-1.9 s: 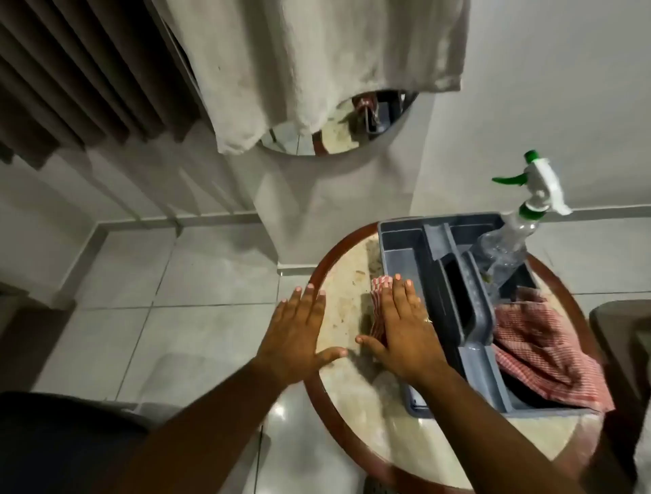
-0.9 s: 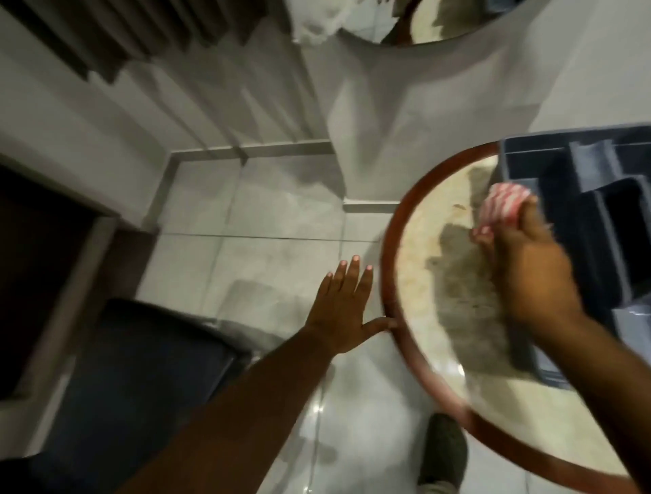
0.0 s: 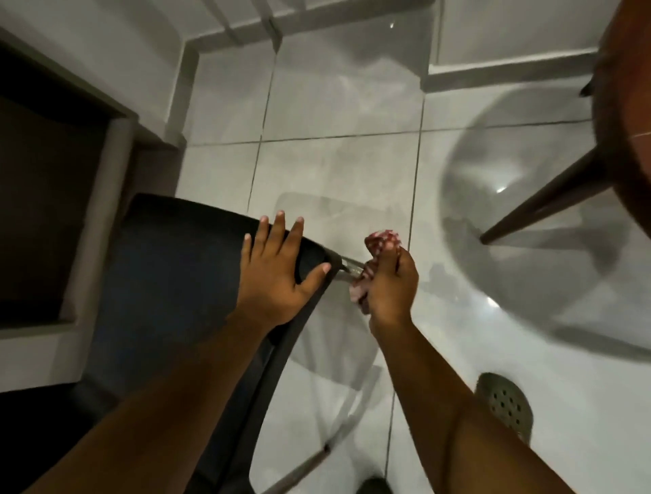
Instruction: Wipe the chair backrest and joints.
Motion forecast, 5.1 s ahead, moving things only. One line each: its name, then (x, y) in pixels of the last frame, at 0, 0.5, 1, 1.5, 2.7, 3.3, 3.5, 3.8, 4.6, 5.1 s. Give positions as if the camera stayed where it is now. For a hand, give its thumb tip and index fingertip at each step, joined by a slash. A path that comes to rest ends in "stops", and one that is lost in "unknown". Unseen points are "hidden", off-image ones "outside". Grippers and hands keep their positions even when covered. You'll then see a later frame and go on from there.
small red-and-white checked rag: (375, 259) (343, 250) (348, 268) (354, 277) (360, 277) (353, 262) (368, 272) (364, 278) (368, 279) (356, 276)
right hand: (388, 242)/(367, 246) (347, 245)/(346, 245) (360, 260)/(339, 261) (363, 263)/(354, 269) (365, 264)/(357, 266) (370, 263)/(361, 257) (379, 268)/(366, 265) (377, 266)/(358, 271) (380, 269)/(371, 267) (363, 265)/(355, 269)

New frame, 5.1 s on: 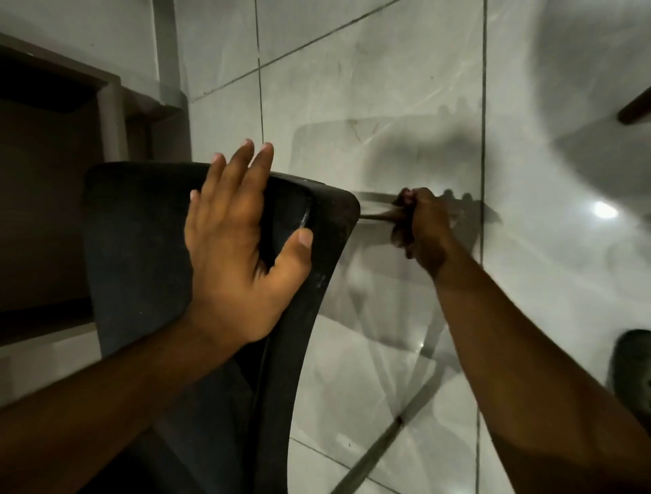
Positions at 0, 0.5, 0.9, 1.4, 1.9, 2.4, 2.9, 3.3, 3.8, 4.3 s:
small red-and-white checked rag: (404, 217) (388, 233) outside outside (332, 479) (377, 437) (323, 484) (371, 445) (321, 476) (352, 465)
left hand: (299, 224)/(264, 145) (300, 233)/(253, 147) outside/(251, 434) (274, 487)/(218, 415) (272, 474)/(216, 409) (267, 476)/(214, 407) (270, 491)/(218, 411) (263, 477)/(215, 405) (263, 488)/(220, 404) (262, 487)/(216, 406)
right hand: (413, 199)/(400, 207) (390, 235)/(375, 225) outside outside (330, 473)/(318, 486) (383, 437)/(380, 437) outside/(309, 479) (377, 447)/(373, 450) (323, 473)/(319, 463) (353, 457)/(347, 466)

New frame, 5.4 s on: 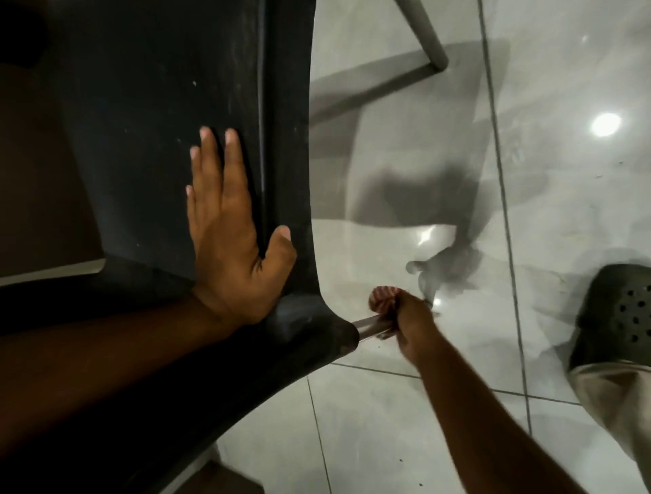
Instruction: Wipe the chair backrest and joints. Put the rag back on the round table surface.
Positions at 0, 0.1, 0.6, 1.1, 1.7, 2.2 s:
left hand: (286, 216)/(225, 140) (288, 212)/(226, 140) (285, 220)/(225, 142) (369, 66)/outside unknown
right hand: (390, 306)/(384, 306) (402, 304)/(398, 304) (396, 305)/(388, 311) unknown

